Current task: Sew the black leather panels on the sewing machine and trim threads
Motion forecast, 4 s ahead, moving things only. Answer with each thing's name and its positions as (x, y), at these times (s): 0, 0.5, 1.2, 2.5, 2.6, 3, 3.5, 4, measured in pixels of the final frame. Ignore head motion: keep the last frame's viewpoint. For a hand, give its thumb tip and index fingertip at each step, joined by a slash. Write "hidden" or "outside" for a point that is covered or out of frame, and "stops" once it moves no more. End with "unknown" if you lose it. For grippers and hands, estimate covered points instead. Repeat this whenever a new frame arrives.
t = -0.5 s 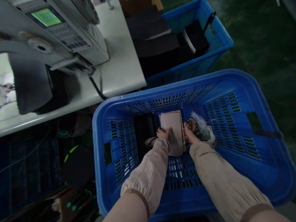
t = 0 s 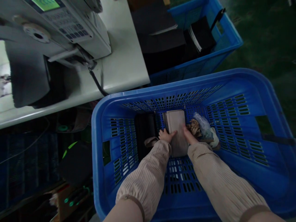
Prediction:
stack of black leather panels with pale backs: (177, 131) (182, 122) (182, 133) outside outside outside (12, 82) outside
left hand: (176, 132)/(168, 129) (184, 136)/(177, 128) (179, 135)/(172, 129) outside outside outside outside/(8, 67) outside

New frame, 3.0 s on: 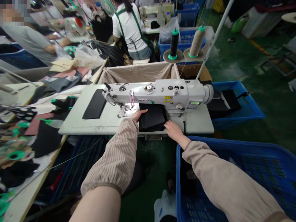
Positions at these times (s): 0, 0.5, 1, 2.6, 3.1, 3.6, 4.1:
left hand: (148, 110)/(147, 109) (150, 108)/(151, 110) (152, 113)/(150, 109) (153, 120)/(151, 121) (171, 197)/(169, 204) outside/(149, 219) (180, 214)/(170, 201)

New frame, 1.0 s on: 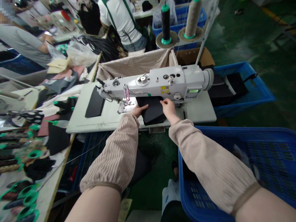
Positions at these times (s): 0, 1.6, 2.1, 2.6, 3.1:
left hand: (149, 105)/(147, 102) (150, 113)/(148, 114) (173, 183)/(172, 189) (163, 209)/(155, 201) (182, 197)/(173, 186)
right hand: (161, 100)/(161, 102) outside (194, 181)/(193, 182) unknown

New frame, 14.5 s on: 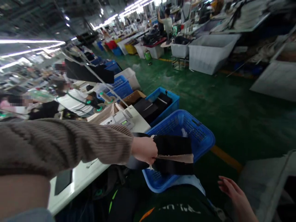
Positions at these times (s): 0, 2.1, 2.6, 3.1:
tied bundle of black leather panels: (167, 155) (177, 136) (178, 135) (169, 126)
left hand: (154, 161)/(147, 162) (174, 141)/(175, 141) (174, 140)/(177, 139) (171, 133)/(175, 135)

